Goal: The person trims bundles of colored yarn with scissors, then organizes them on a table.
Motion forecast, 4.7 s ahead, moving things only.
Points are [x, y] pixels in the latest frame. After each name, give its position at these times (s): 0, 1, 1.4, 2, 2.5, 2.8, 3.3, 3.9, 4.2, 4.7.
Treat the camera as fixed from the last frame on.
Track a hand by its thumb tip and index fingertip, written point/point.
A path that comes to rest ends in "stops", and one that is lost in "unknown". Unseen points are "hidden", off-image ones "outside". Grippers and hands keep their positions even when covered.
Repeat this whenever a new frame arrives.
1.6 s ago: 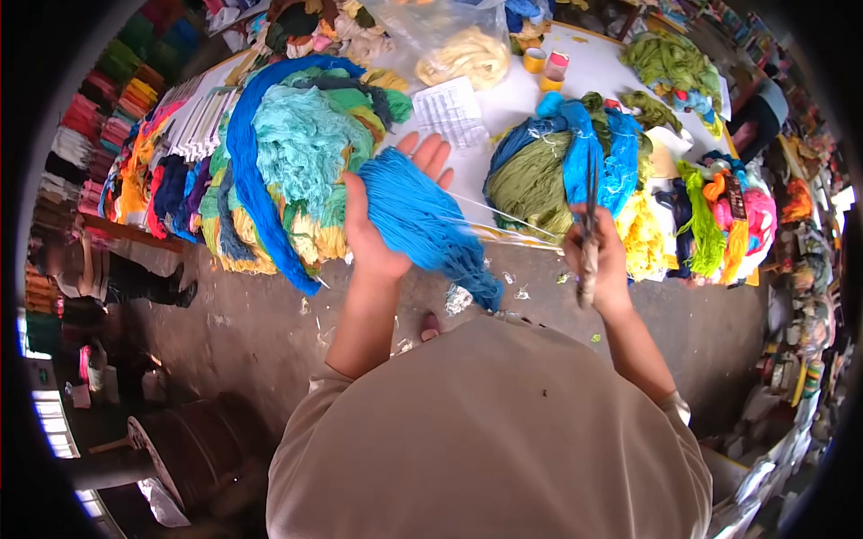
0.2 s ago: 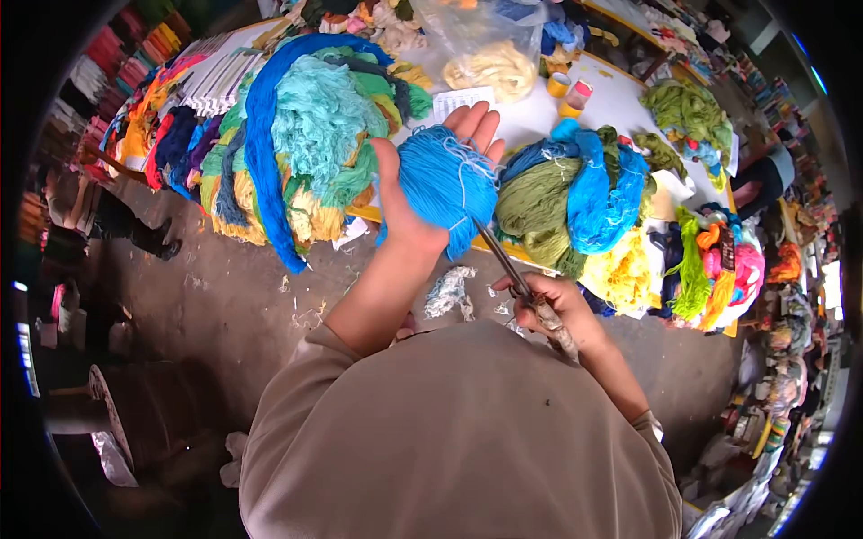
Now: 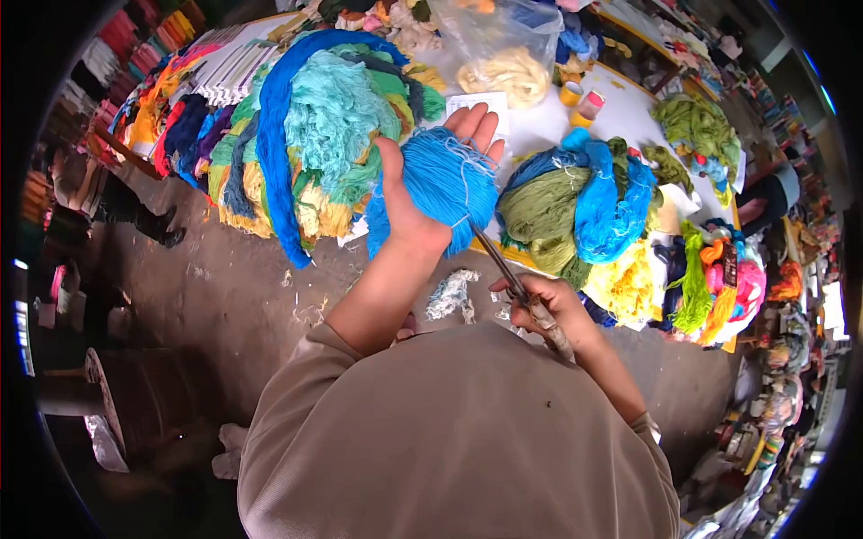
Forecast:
bright blue yarn skein: [445, 182] [455, 197] [485, 167] [486, 53] [474, 75] [449, 135] [450, 149] [431, 150] [464, 154] [456, 190]
large scissors with wrapped handles: [520, 290] [582, 278] [608, 255] [615, 49] [675, 87] [604, 172] [519, 177] [509, 232] [502, 219] [487, 224]
left hand: [370, 135]/[465, 109] [406, 138]/[480, 132] [450, 108]/[505, 97] [466, 84]/[469, 78] [379, 94]/[379, 78] [367, 123]/[401, 50] [388, 106]/[459, 97] [377, 86]/[397, 81] [398, 105]/[419, 103] [408, 147]/[434, 185]
right hand: [504, 325]/[498, 291] [556, 289]/[557, 259] [562, 267]/[598, 211] [574, 72]/outside [641, 106]/[648, 46] [581, 183]/[590, 129] [481, 171]/[500, 125] [508, 215]/[479, 221] [484, 221]/[466, 206] [464, 251]/[473, 233]

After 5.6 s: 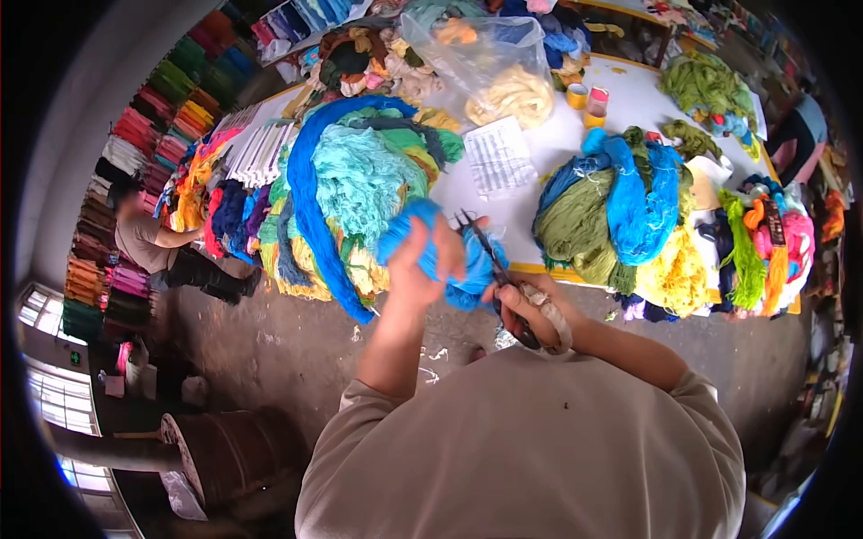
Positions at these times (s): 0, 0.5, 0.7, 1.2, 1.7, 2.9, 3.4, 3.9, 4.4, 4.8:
bright blue yarn skein: [452, 253] [460, 254] [456, 252] [472, 239] [457, 245] [417, 263] [449, 251] [401, 246] [410, 244] [382, 240]
large scissors with wrapped handles: [503, 276] [505, 268] [509, 264] [532, 224] [632, 224] [521, 294] [539, 272] [614, 322] [628, 267] [603, 285]
left hand: [405, 213]/[439, 240] [423, 216]/[452, 246] [405, 203]/[434, 227] [531, 248]/[515, 197] [312, 254]/[355, 197] [349, 224]/[359, 224] [389, 212]/[437, 195] [370, 212]/[410, 198] [339, 180]/[373, 181] [323, 174]/[355, 177]
right hand: [495, 291]/[499, 307] [499, 272]/[498, 296] [508, 265]/[495, 291] [499, 294]/[511, 199] [600, 280]/[601, 202] [514, 330]/[501, 295] [505, 301]/[504, 260] [612, 314]/[609, 302] [606, 285]/[607, 260] [618, 297]/[605, 271]

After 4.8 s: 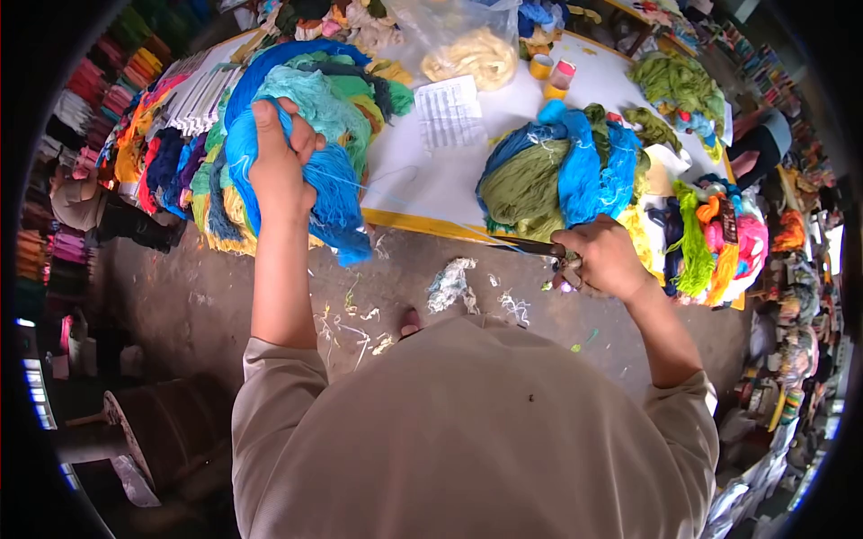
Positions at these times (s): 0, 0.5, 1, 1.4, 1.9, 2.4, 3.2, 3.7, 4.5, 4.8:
bright blue yarn skein: [317, 182] [330, 200] [304, 189] [383, 195] [327, 212] [335, 223] [358, 219] [348, 199] [353, 233] [343, 243]
large scissors with wrapped handles: [557, 252] [561, 257] [560, 235] [514, 203] [452, 246] [443, 248] [438, 231] [402, 265] [459, 254] [433, 256]
left hand: [258, 101]/[295, 108] [252, 125]/[284, 132] [337, 161]/[352, 140] [428, 248]/[427, 134] [236, 194]/[318, 117] [245, 199]/[322, 134] [276, 189]/[341, 140] [282, 183]/[323, 143] [396, 212]/[394, 198] [388, 233]/[392, 222]
right hand: [573, 266]/[562, 238] [551, 294]/[557, 241] [525, 255]/[539, 202] [459, 240]/[469, 175] [449, 287]/[430, 251] [440, 277]/[421, 259] [418, 276]/[412, 228] [424, 260]/[378, 240] [457, 290]/[442, 256] [434, 291]/[426, 274]

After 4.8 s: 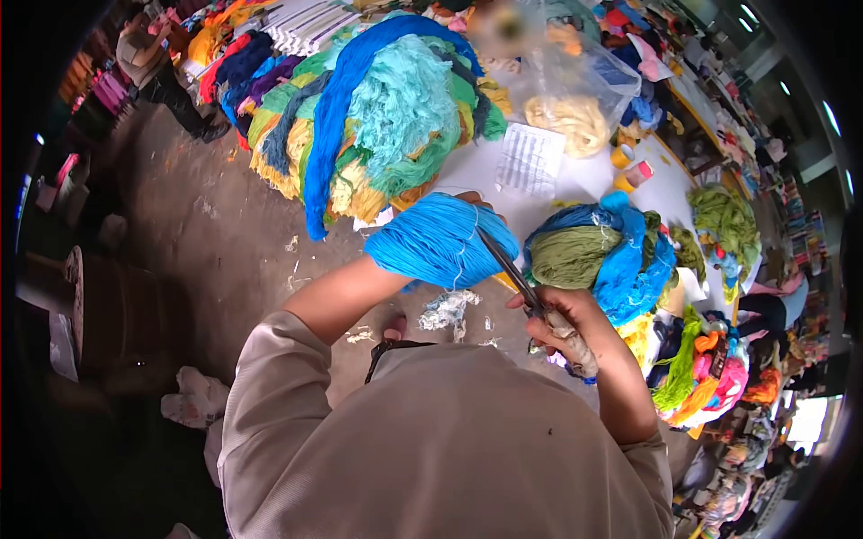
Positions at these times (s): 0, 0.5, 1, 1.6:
bright blue yarn skein: [442, 243] [419, 229] [386, 241] [418, 215]
large scissors with wrapped handles: [531, 296] [496, 267] [412, 225] [541, 325]
left hand: [490, 255]/[498, 248] [462, 245]/[472, 241] [420, 300]/[416, 292] [405, 201]/[399, 224]
right hand: [522, 327]/[515, 308] [487, 298]/[483, 277] [423, 232]/[408, 208] [545, 321]/[542, 319]

